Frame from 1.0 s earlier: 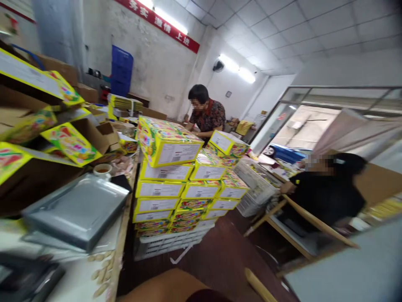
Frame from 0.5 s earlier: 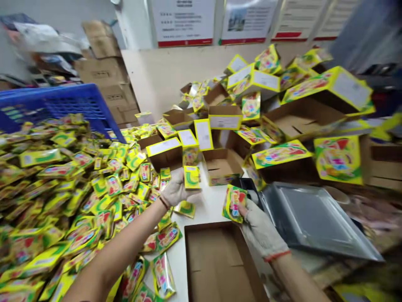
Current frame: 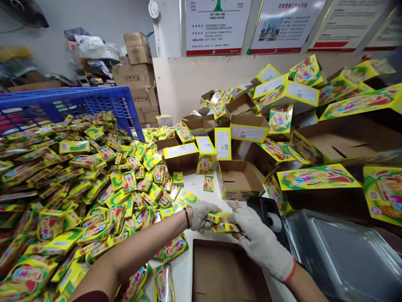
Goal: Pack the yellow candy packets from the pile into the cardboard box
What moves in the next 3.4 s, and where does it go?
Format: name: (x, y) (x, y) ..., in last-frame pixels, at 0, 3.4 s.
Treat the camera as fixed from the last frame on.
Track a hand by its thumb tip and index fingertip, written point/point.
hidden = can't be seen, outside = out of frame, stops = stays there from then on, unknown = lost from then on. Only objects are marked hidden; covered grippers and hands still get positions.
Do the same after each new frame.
stack of yellow candy packets: (223, 222) (237, 262)
left hand: (223, 207)/(221, 214) (188, 211)/(189, 204)
right hand: (235, 229)/(230, 225) (238, 265)/(221, 232)

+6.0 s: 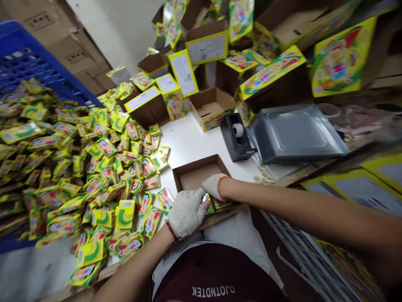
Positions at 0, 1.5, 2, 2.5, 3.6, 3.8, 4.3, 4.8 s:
stack of yellow candy packets: hidden (172, 215) (171, 225) (169, 224) (164, 207) (164, 211) (168, 215) (158, 221)
left hand: (207, 201)/(205, 198) (156, 240)/(159, 228) (155, 212)/(151, 201) (143, 219)/(134, 205) (134, 218)/(137, 206) (134, 226)/(134, 208) (141, 204)/(151, 197) (133, 203)/(137, 187)
right hand: (207, 196)/(205, 194) (159, 222)/(164, 219) (175, 229)/(163, 222) (169, 233)/(159, 219) (149, 209)/(147, 203) (145, 214)/(146, 210) (163, 234)/(158, 201) (151, 240)/(146, 209)

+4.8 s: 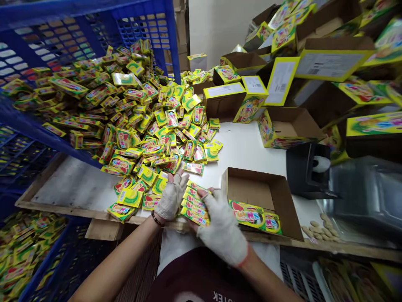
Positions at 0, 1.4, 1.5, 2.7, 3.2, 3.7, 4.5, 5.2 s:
stack of yellow candy packets: (195, 204) (243, 194) stops
stack of yellow candy packets: hidden hidden hidden hidden hidden hidden (189, 213) (178, 209)
single yellow candy packet: hidden (174, 213) (174, 208) hidden (268, 208) (268, 207) stops
left hand: (187, 176)/(190, 165) (164, 214)/(166, 206) (166, 210)/(168, 207) (258, 209)/(256, 188) (263, 224)/(255, 196) (172, 165)/(171, 156) (174, 192)/(171, 188) (178, 166)/(174, 164)
right hand: (197, 218)/(200, 189) (237, 188)/(227, 178) (245, 181)/(234, 173) unknown

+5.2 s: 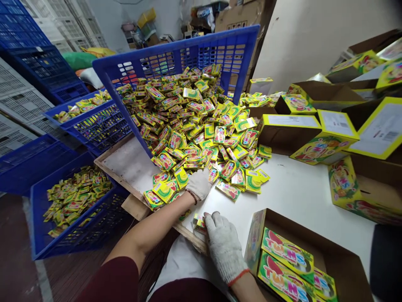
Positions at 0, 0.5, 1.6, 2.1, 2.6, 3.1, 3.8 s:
stack of yellow candy packets: (200, 222) (206, 227) (207, 226) (212, 228) (277, 244) (309, 243) (286, 233)
left hand: (213, 181)/(208, 176) (207, 190)/(207, 191) (198, 176)/(198, 171) (215, 203)/(217, 210) unknown
right hand: (214, 228)/(207, 220) (220, 242)/(210, 224) (216, 242)/(209, 215) (209, 240)/(229, 213) (276, 261)/(271, 216) (320, 252)/(296, 224) (285, 229)/(272, 227)

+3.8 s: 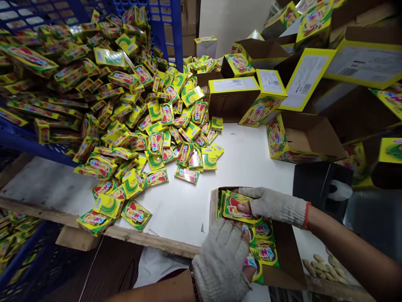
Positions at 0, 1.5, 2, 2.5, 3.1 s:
stack of yellow candy packets: (237, 206) (247, 205) (270, 211) (304, 219) (273, 215)
left hand: (259, 267)/(251, 233) (254, 263)/(249, 233) (263, 245)/(251, 229) (269, 239)/(254, 217) (260, 269)/(250, 232)
right hand: (235, 205)/(228, 201) (249, 202)/(245, 198) unknown

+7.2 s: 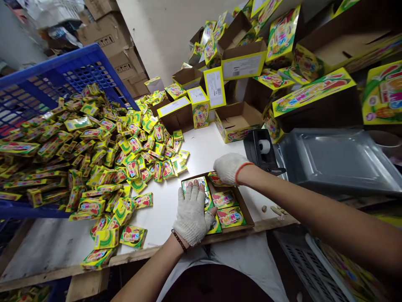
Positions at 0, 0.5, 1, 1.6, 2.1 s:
single yellow candy packet: (217, 178) (214, 183) (212, 188) hidden hidden

